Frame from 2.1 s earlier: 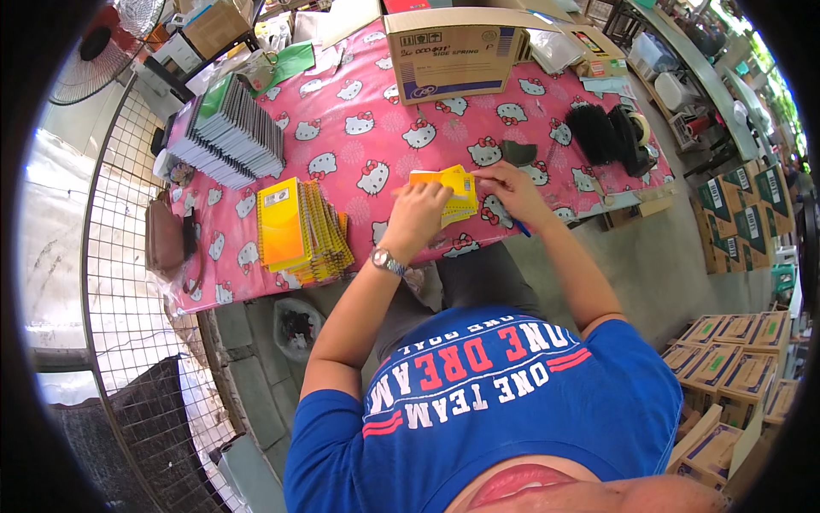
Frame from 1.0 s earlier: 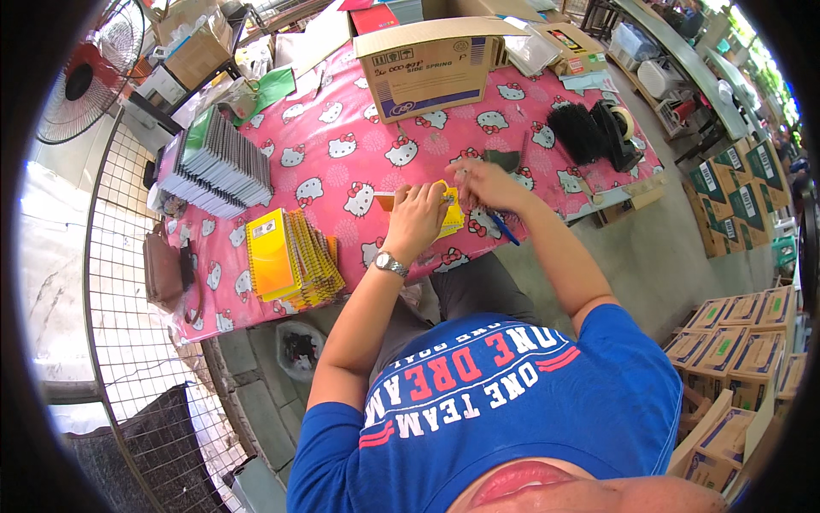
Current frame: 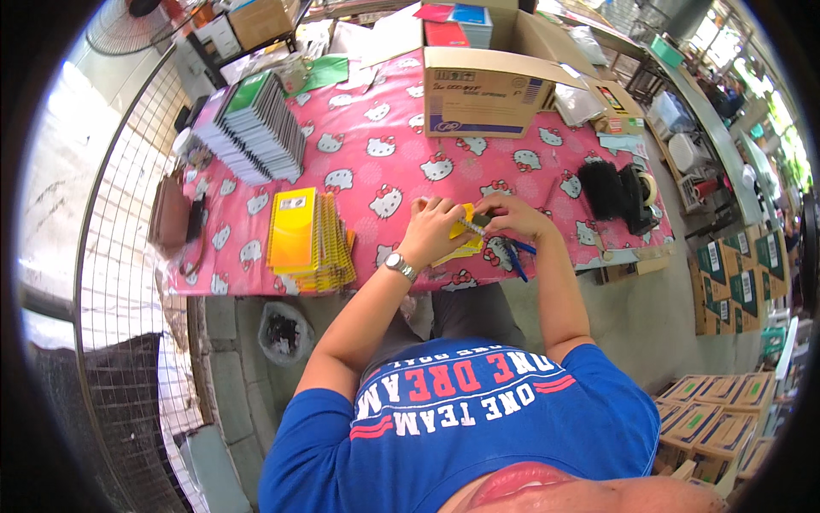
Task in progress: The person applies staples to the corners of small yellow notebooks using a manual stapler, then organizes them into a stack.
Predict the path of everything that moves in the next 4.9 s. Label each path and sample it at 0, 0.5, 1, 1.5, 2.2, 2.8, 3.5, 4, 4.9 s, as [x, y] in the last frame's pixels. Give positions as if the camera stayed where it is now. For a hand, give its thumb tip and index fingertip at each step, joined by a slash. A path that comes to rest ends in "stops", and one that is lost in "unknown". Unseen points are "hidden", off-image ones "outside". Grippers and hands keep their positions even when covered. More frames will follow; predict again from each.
yellow spiral notebook: [451, 223] [452, 230] [460, 225] [458, 221] [460, 208] [446, 189] [362, 210] [294, 231] [294, 231]
dark green rubber pad: [483, 221] [475, 203] [501, 197] stops
blue-handled pliers: [515, 253] [515, 253] [515, 253] [511, 256] [442, 254] [446, 254] [512, 239] [511, 260] [511, 260]
left hand: [468, 238]/[459, 216] [450, 224]/[438, 206] [447, 208]/[439, 198] [439, 207]/[433, 198] [438, 208]/[433, 198] [423, 207]/[424, 194] [307, 173]/[302, 168] [416, 219]/[417, 197] [452, 216]/[452, 206]
right hand: [496, 228]/[475, 219] [484, 219]/[460, 205] [496, 206]/[498, 186] [510, 258]/[522, 238] [449, 239]/[460, 216] [440, 233]/[448, 212] [494, 235]/[499, 220] [538, 184]/[552, 178] [494, 210]/[485, 199]

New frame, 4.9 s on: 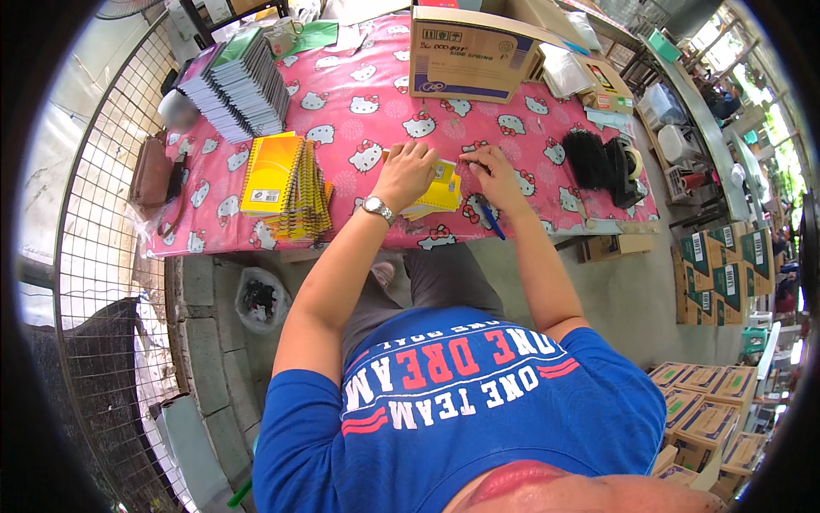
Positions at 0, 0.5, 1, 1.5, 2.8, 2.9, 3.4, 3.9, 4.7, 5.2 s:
yellow spiral notebook: [423, 169] [425, 169] [424, 170] [424, 172] [431, 182] [434, 186] [435, 186] [437, 180] [434, 180] [432, 170]
dark green rubber pad: [484, 157] [484, 157] [484, 157] [484, 157] [462, 169] [459, 163] [434, 157] [488, 164] [481, 158] [493, 188]
blue-handled pliers: [488, 214] [488, 214] [488, 214] [488, 214] [488, 214] [488, 214] [488, 214] [488, 214] [488, 214] [415, 185]
left hand: [431, 169]/[431, 159] [443, 171]/[437, 159] [441, 172]/[434, 160] [453, 177]/[451, 165] [438, 190]/[434, 170] [430, 183]/[427, 163] [421, 174]/[417, 158] [416, 166]/[411, 159] [407, 171]/[400, 162] [406, 175]/[401, 169]
right hand: [474, 165]/[465, 153] [477, 164]/[462, 153] [468, 177]/[458, 165] [468, 170]/[468, 154] [472, 176]/[451, 161] [466, 177]/[449, 167] [469, 158]/[440, 147] [493, 169]/[496, 155] [473, 160]/[479, 142] [417, 199]/[423, 171]

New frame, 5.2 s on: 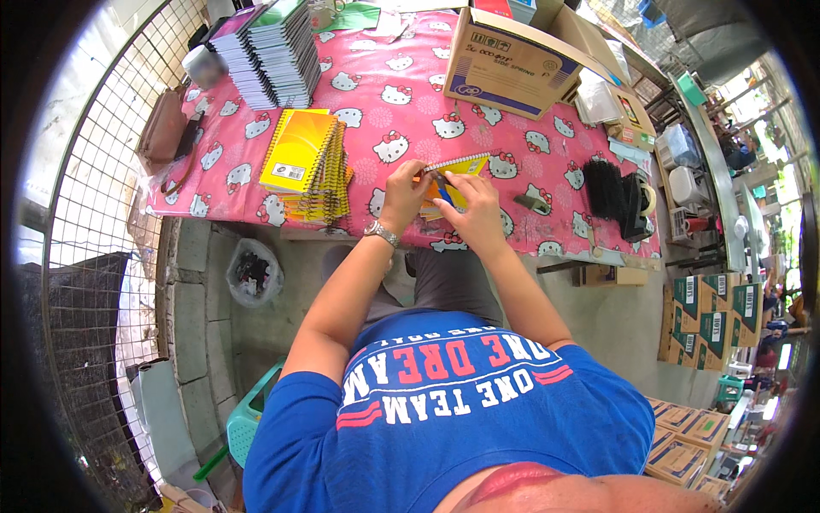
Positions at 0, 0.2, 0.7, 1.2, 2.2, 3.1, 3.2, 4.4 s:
yellow spiral notebook: [456, 173] [453, 169] [289, 148] stops
yellow spiral notebook: hidden hidden [453, 187] [453, 188] [438, 181] [436, 185] [435, 186] [450, 193]
dark green rubber pad: [533, 203] [533, 203] [533, 203] [533, 203] [533, 203] [533, 203] [533, 203] [494, 181]
blue-handled pliers: [445, 187] [445, 193] [502, 206] [548, 219] [548, 219] [548, 219] [548, 219] hidden
left hand: [431, 174]/[427, 167] [428, 175]/[428, 167] [252, 158]/[247, 146] [450, 208]/[453, 196] [457, 186]/[459, 175] [459, 200]/[462, 188] [458, 201]/[460, 188] [448, 195]/[444, 177]
right hand: [441, 201]/[452, 174] [443, 201]/[449, 178] [552, 208]/[558, 203] [581, 183]/[583, 180] [494, 191]/[480, 180] [482, 191]/[477, 182] [481, 191]/[477, 183] [484, 183]/[472, 182]

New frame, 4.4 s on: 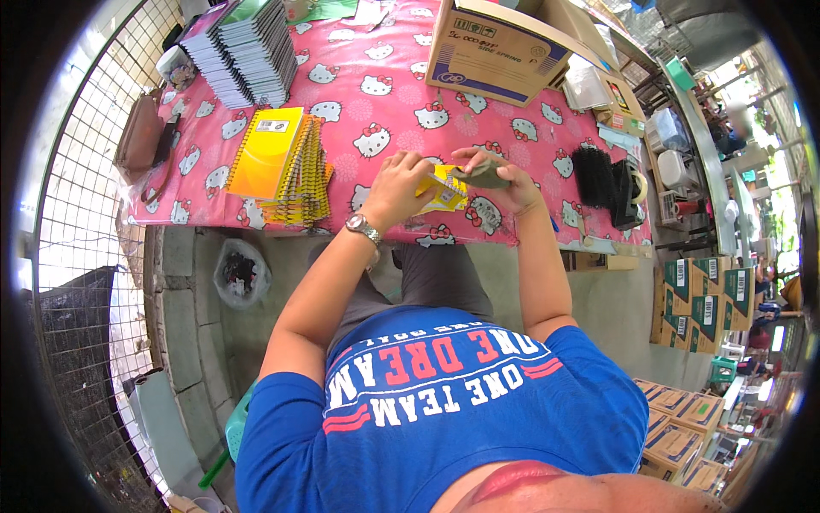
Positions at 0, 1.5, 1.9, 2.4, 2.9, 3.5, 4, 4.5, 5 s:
yellow spiral notebook: [436, 187] [437, 180] [440, 179] [442, 175] [437, 150] [267, 146] stops
blue-handled pliers: hidden [523, 219] [436, 198] [423, 193] [453, 219] [511, 224] stops
left hand: [434, 190]/[429, 171] [420, 167]/[414, 160] [418, 170]/[410, 156] [414, 173]/[410, 165] [401, 164]/[403, 148] [271, 131]/[266, 102] [264, 123]/[255, 107] [429, 213]/[433, 205] [447, 173]/[442, 162]
right hand: [471, 177]/[458, 175] [515, 219]/[532, 205] [439, 215]/[448, 185] [426, 208]/[434, 178] [453, 208]/[445, 191] [562, 182]/[572, 178] [570, 188]/[582, 184] [543, 178]/[543, 172] [472, 185]/[470, 167]

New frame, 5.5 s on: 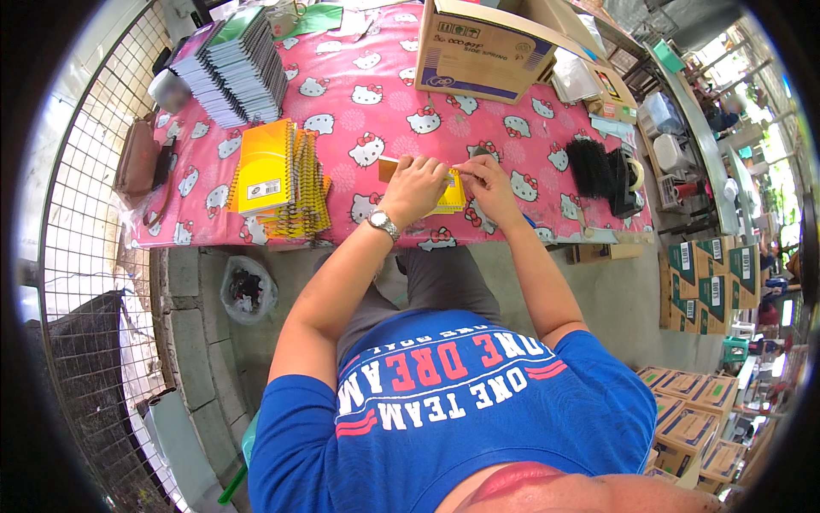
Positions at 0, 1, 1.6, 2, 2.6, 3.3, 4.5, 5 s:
yellow spiral notebook: [418, 176] [420, 180] [422, 182] [427, 187] [432, 189] [431, 192] [434, 176] [257, 167]
dark green rubber pad: [483, 156] [483, 156] [474, 174] [456, 182] [457, 177] [443, 165] [503, 171] [503, 171]
blue-handled pliers: [507, 222] [507, 222] [507, 222] [507, 222] [507, 222] hidden [431, 217] [495, 233]
left hand: [444, 182]/[439, 173] [443, 191]/[444, 176] [437, 193]/[432, 181] [443, 202]/[430, 183] [441, 197]/[432, 173] [421, 184]/[412, 168] [406, 178]/[407, 168] [229, 183]/[224, 174]
right hand: [466, 177]/[457, 167] [464, 186]/[457, 175] [477, 185]/[474, 169] [464, 190]/[452, 179] [480, 183]/[455, 170] [460, 174]/[437, 162] [433, 201]/[425, 193] [488, 204]/[502, 181]

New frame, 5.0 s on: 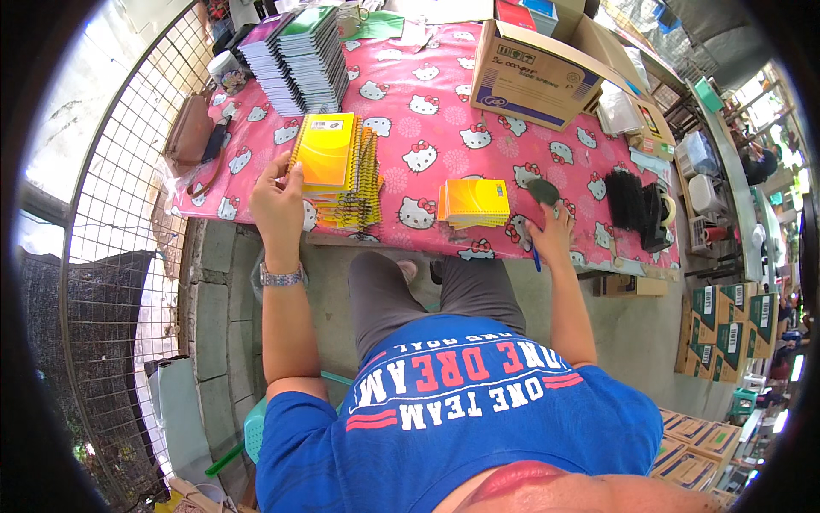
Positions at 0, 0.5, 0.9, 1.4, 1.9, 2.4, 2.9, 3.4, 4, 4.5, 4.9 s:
dark green rubber pad: [543, 191] [543, 191] [543, 191] [543, 191] [543, 191] [543, 191] [543, 191] [543, 191] [539, 201] [511, 188] [504, 183]
blue-handled pliers: [534, 250] [549, 234] stops
left hand: [293, 162]/[289, 153] [251, 140]/[262, 142] [391, 202]/[390, 188] [478, 225]/[481, 219] [493, 197]/[492, 186] [500, 205]/[493, 190] [497, 201]/[488, 193] [490, 205]/[492, 192] [490, 209]/[490, 197] [483, 209]/[479, 189] [471, 196]/[465, 178]
right hand: [529, 224]/[545, 204] [506, 154]/[512, 143] [600, 194]/[606, 188] [601, 207]/[610, 201] [610, 196]/[611, 196] [539, 193]/[532, 181] [510, 204]/[506, 193] [504, 205]/[498, 186] [537, 216]/[537, 192] [527, 198]/[503, 188] [521, 195]/[499, 181]

